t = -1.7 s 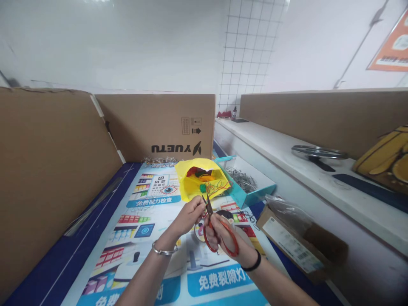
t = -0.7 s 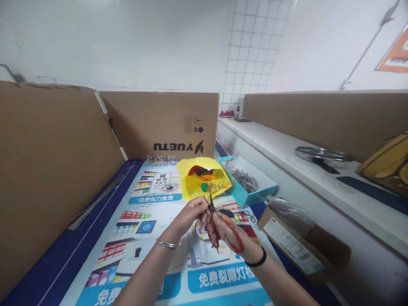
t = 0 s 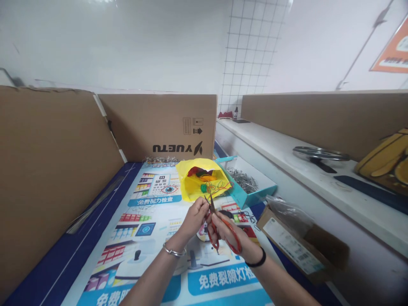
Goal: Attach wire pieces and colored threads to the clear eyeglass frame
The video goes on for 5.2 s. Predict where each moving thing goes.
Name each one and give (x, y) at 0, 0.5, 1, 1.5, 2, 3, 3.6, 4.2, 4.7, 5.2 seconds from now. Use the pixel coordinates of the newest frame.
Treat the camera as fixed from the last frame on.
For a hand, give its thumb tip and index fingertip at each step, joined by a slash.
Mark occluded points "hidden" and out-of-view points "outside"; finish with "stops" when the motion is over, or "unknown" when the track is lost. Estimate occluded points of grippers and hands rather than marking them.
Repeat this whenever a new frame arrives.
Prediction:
red-handled scissors: (218, 222) (219, 219) (218, 224) (219, 223) (220, 221) (235, 220) (227, 213) (238, 219) stops
green and yellow thread strands: hidden hidden hidden hidden hidden (210, 201) (207, 204) (200, 205) (192, 206) (175, 213)
left hand: (209, 203)/(207, 210) (210, 202)/(206, 210) (211, 207)/(208, 216) (213, 211)/(211, 213) (212, 209)/(213, 213) (204, 215)/(206, 217) (205, 198)/(202, 207) (193, 198)/(195, 205) (189, 204)/(192, 211) (171, 210)/(179, 210)
right hand: (212, 215)/(209, 226) (213, 213)/(213, 224) (215, 214)/(211, 225) (216, 212)/(216, 228) (219, 210)/(216, 224) (229, 212)/(226, 222) (228, 217)/(226, 207) (205, 209)/(208, 216) unknown

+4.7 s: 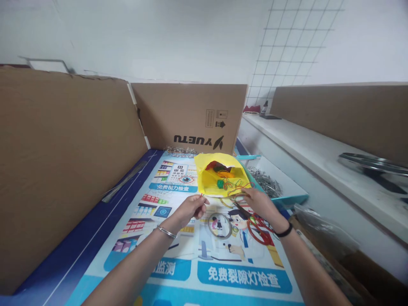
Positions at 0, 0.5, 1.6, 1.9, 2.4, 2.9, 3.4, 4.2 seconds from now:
green and yellow thread strands: (208, 200) (192, 203) (184, 214) (187, 213) (183, 216) (184, 214) (176, 231) (176, 231)
short red thread: hidden hidden (179, 211) (182, 210) (178, 210) (184, 203) (183, 197) (181, 202)
left hand: (206, 197)/(208, 204) (189, 200)/(196, 201) (153, 180)/(153, 180) (157, 186)/(158, 186) (176, 211)/(180, 208) (177, 212)/(177, 210) (171, 213)/(174, 214) (158, 189)/(160, 191)

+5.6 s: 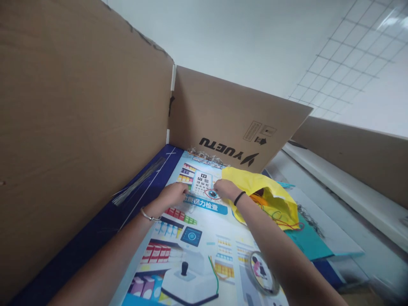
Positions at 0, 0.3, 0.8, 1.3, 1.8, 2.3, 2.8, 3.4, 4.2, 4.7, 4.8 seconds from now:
short red thread: (214, 188) (213, 191) hidden hidden hidden hidden hidden (222, 205) (212, 210) (208, 212) (208, 212)
bunch of silver wire pieces: (199, 205) (199, 204) (198, 209) (205, 215) (207, 215) (202, 215) (202, 215) (206, 217) (205, 218) (207, 221) (206, 223)
left hand: (182, 194)/(186, 196) (183, 195)/(185, 197) (183, 199)/(186, 200) (182, 206)/(183, 210) (182, 204)/(183, 208) (181, 204)/(184, 206) (178, 204)/(186, 207) (179, 202)/(185, 208) (192, 202)/(197, 207) (206, 210)/(208, 212) (208, 211)/(209, 212)
right hand: (215, 193)/(215, 188) (215, 198)/(216, 193) (215, 209)/(214, 213) (227, 210)/(227, 220) (233, 214)/(231, 222) (221, 224)/(216, 223) unknown

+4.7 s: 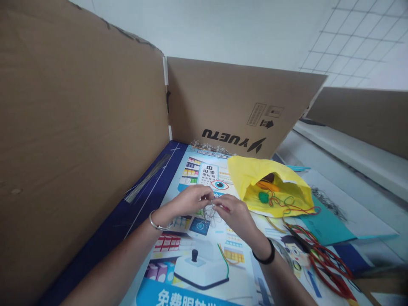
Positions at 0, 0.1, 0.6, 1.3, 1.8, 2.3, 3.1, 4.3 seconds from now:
short red thread: (212, 202) (212, 203) (215, 202) (219, 200) (221, 200) (219, 200) (219, 203) (216, 202)
bunch of silver wire pieces: (211, 212) (211, 213) (213, 216) (215, 212) (216, 212) (216, 215) stops
left hand: (210, 201)/(212, 202) (212, 202)/(213, 203) (214, 203)/(214, 207) (210, 197)/(213, 203) (211, 199)/(213, 203) (214, 200)/(215, 203) (212, 203)/(214, 207) (213, 206)/(216, 214)
right hand: (216, 206)/(212, 206) (215, 206)/(212, 207) (216, 209)/(218, 206) (228, 203)/(220, 198) (229, 199)/(225, 203) (223, 203)/(221, 212) (215, 209)/(220, 217) (217, 204)/(219, 209)

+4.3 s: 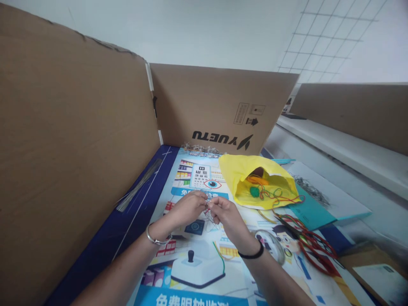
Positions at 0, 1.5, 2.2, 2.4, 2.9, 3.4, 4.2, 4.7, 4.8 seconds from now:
short red thread: (208, 201) (208, 203) (212, 206) (213, 206) (213, 209) (214, 203) stops
bunch of silver wire pieces: (209, 216) (211, 218) (215, 223) (216, 224) (213, 225) (216, 223) (212, 225) (218, 229) (218, 229)
left hand: (205, 205)/(209, 213) (201, 204)/(204, 208) (214, 200)/(209, 206) (218, 204)/(211, 209) (208, 210)/(211, 214) (214, 208)/(208, 208) (209, 209)/(208, 208) stops
right hand: (208, 203)/(210, 207) (214, 207)/(210, 215) (216, 208)/(216, 218) (216, 208)/(216, 215) (216, 209)/(218, 216) (217, 208)/(213, 206) (219, 207)/(216, 209) (221, 206)/(218, 214) (220, 206)/(219, 215)

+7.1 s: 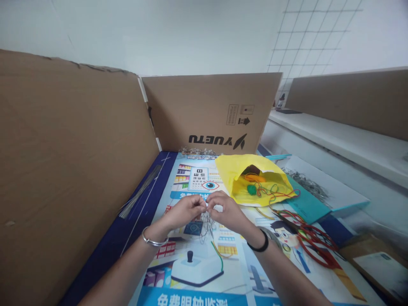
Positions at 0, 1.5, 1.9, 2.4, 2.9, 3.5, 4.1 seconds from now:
right hand: (212, 210)/(210, 213) (209, 205)/(206, 206) (209, 205)/(206, 209) (209, 209)/(204, 212) (212, 204)/(207, 205) (208, 208)/(205, 211) (212, 210)/(211, 213)

